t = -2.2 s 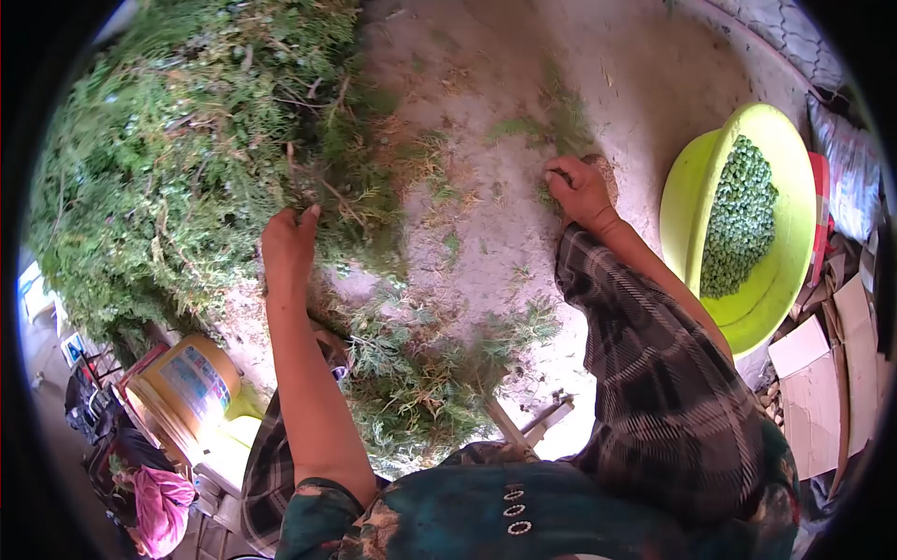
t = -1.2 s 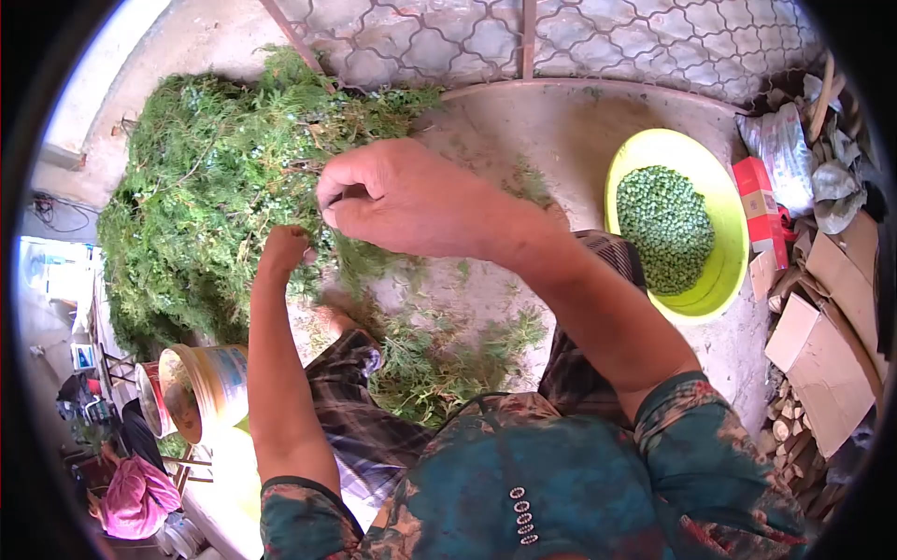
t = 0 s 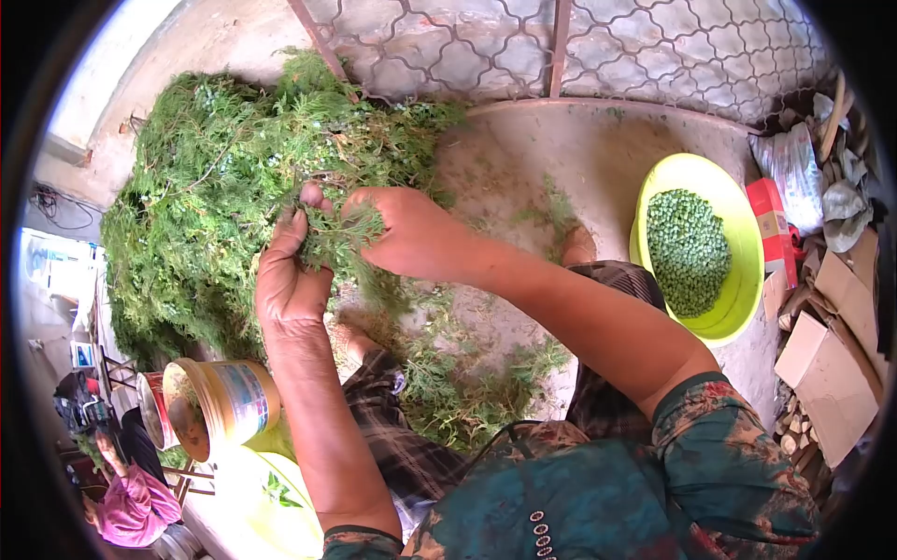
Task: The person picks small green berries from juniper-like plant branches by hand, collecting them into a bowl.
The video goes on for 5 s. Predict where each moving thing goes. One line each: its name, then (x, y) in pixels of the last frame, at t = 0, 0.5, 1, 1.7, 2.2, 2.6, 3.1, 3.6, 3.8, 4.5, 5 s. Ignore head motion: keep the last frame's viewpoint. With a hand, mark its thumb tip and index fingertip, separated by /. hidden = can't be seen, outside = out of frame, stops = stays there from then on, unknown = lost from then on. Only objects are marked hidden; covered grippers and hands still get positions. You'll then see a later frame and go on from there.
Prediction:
forked juniper branch with berries: (343, 235) (344, 226) (350, 235) (343, 231) (340, 232) (343, 223) (348, 240) (385, 269) (397, 277) (403, 246) (392, 262)
handful of green juniper sprigs: (314, 245) (308, 244) (301, 248) (319, 249) (322, 242) (333, 245) (295, 248) (261, 244) (267, 252) (258, 242) hidden
left hand: (298, 216)/(302, 192) (290, 216)/(282, 196) (276, 223)/(272, 206) (297, 217)/(295, 204) (303, 210)/(302, 199) (316, 212)/(311, 200) (275, 216)/(278, 206) (253, 247)/(261, 209) (233, 242)/(243, 211) (243, 236)/(252, 213) (321, 294)/(297, 248)
right hand: (366, 249)/(349, 220) (357, 233)/(359, 236) (359, 298)/(365, 296) (348, 243)/(355, 254) (348, 211)/(354, 198) (353, 222)/(355, 207) (362, 209)/(371, 228) (357, 241)/(357, 204) (364, 256)/(385, 248) (376, 174)/(411, 185) (358, 219)/(386, 221)

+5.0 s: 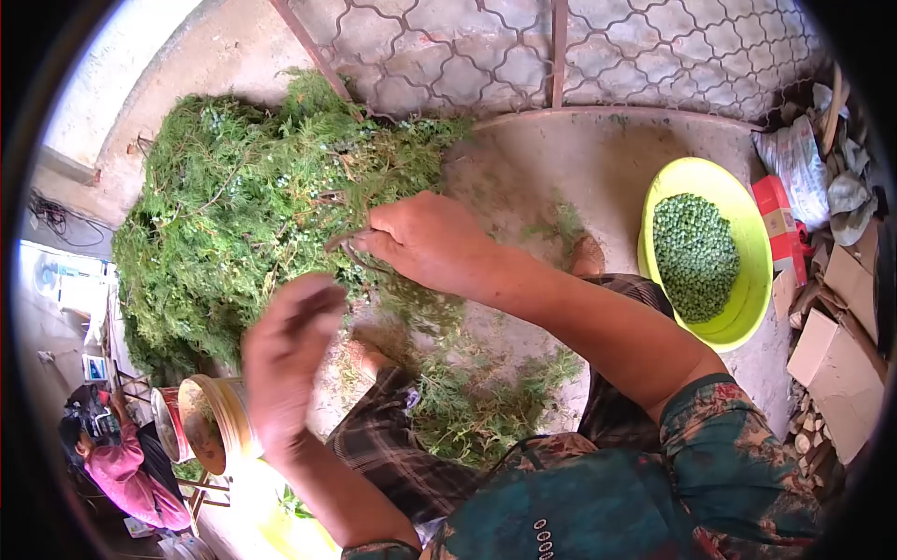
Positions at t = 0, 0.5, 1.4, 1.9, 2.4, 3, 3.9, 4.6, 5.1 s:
forked juniper branch with berries: (399, 287) (404, 287) (396, 308) (369, 327) (387, 321) (396, 321) (417, 329) (475, 307) (450, 307)
left hand: (332, 320)/(308, 276) (294, 374)/(256, 354) (408, 541)/(408, 538) (323, 513)/(332, 510) (313, 547)/(321, 545) (358, 508)/(364, 508) (394, 521)/(397, 522) (377, 517)/(375, 517) (304, 386)/(305, 372)
right hand: (365, 247)/(392, 247) (368, 236)/(392, 237) (365, 249)/(406, 245) (344, 281)/(381, 272) (373, 261)/(388, 258) (370, 271)/(399, 263) (390, 283)/(415, 273) (448, 270)/(470, 263) (420, 253)/(450, 252)

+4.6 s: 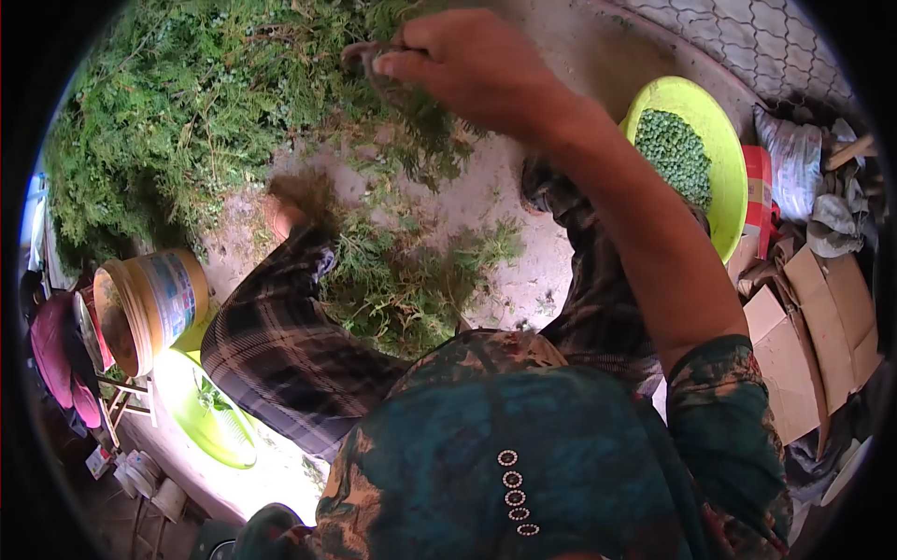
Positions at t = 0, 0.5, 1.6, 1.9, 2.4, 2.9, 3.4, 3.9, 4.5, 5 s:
forked juniper branch with berries: (418, 126) (380, 117) (299, 67) (306, 43) (293, 62) (263, 87) (300, 111) (286, 91) (265, 125) (282, 120)
left hand: (285, 410)/(284, 410) (164, 237)/(173, 218) (182, 24)/outside (210, 17)/(229, 12) (206, 25)/(211, 40) (185, 51)/(191, 60) (201, 32)/(216, 27) (204, 21)/(220, 22) (176, 44)/(196, 22) (206, 39)/(237, 47)
right hand: (388, 66)/(421, 70) (351, 33)/(396, 48) outside outside (356, 22)/(382, 18) (308, 156)/(325, 162) (361, 22)/(364, 7) (324, 82)/(329, 55) (312, 63)/(324, 63) (327, 112)/(331, 102)

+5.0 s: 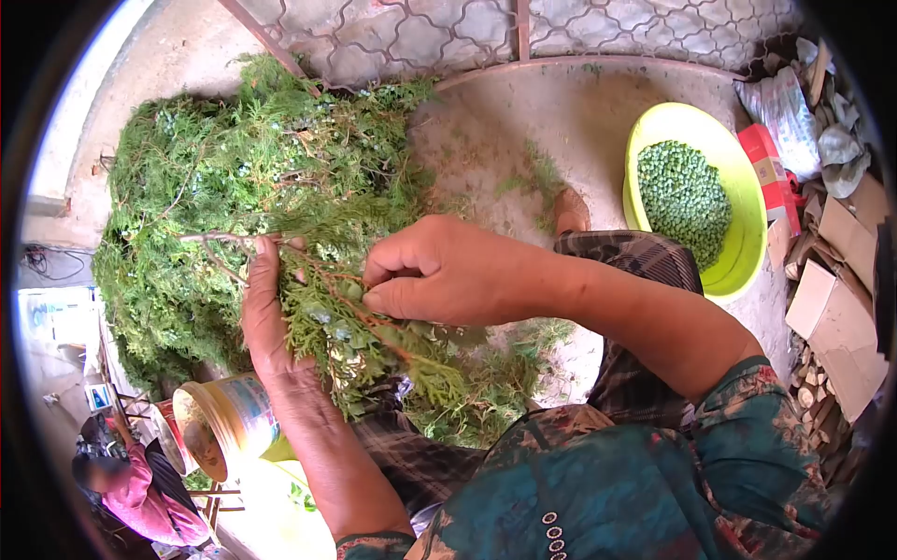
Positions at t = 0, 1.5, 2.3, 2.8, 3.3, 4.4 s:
forked juniper branch with berries: (343, 301) (367, 270) (375, 292) (379, 299) (382, 299) (386, 295)
left hand: (259, 238)/(284, 234) (330, 226)/(338, 254) (327, 222)/(342, 258) (331, 225)/(345, 254) (333, 226)/(343, 261) (336, 226)/(356, 246)
right hand: (376, 303)/(375, 288) (428, 141)/(425, 141) (392, 249)/(391, 211) (393, 260)/(381, 228) (426, 133)/(429, 180) (375, 242)/(379, 248)

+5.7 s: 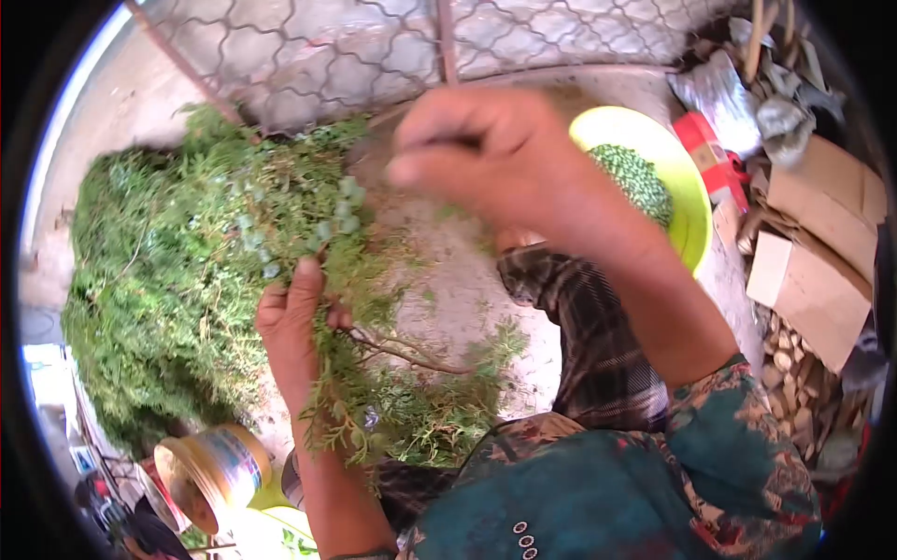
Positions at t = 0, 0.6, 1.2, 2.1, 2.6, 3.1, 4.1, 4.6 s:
forked juniper branch with berries: (343, 322) (326, 344) (330, 332) (360, 325) (342, 328) (315, 348) (314, 346) (329, 348)
left hand: (299, 257)/(314, 269) (306, 290)/(302, 300) (307, 284)/(300, 287) (355, 278)/(352, 263) (300, 274)/(300, 275) (249, 285)/(269, 276) (265, 295)/(267, 295) (285, 291)/(293, 287)
right hand: (400, 166)/(412, 158) (326, 289)/(315, 261) (353, 200)/(336, 220) (335, 241)/(338, 261) (347, 220)/(346, 229) (322, 246)/(332, 261) (372, 166)/(381, 172) (516, 153)/(507, 133)

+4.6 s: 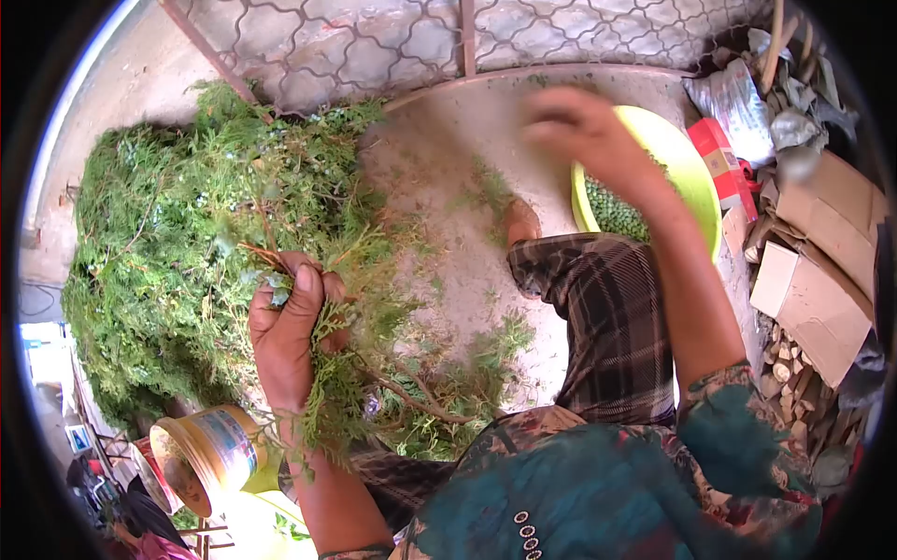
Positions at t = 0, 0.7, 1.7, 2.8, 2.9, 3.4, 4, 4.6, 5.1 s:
forked juniper branch with berries: (343, 329) (332, 346) (346, 328) (348, 313) (354, 313) (366, 316) (342, 309) (348, 313) (358, 299)
handful of small green berries: hidden hidden hidden hidden hidden hidden (366, 216) (373, 203) (382, 201)
left hand: (301, 268)/(309, 264) (304, 277)/(310, 262) (322, 271)/(333, 265) (313, 262)/(326, 256) (327, 256)/(345, 254) (325, 268)/(325, 252) (305, 266)/(309, 253) (317, 274)/(313, 259) (315, 272)/(326, 275)
right hand: (543, 143)/(534, 122) (393, 178)/(396, 173) (347, 246)/(339, 241) (341, 228)/(338, 232) (344, 218)/(341, 228) (319, 249)/(330, 250) (358, 198)/(340, 212) (346, 213)/(347, 227) (348, 206)/(350, 227)

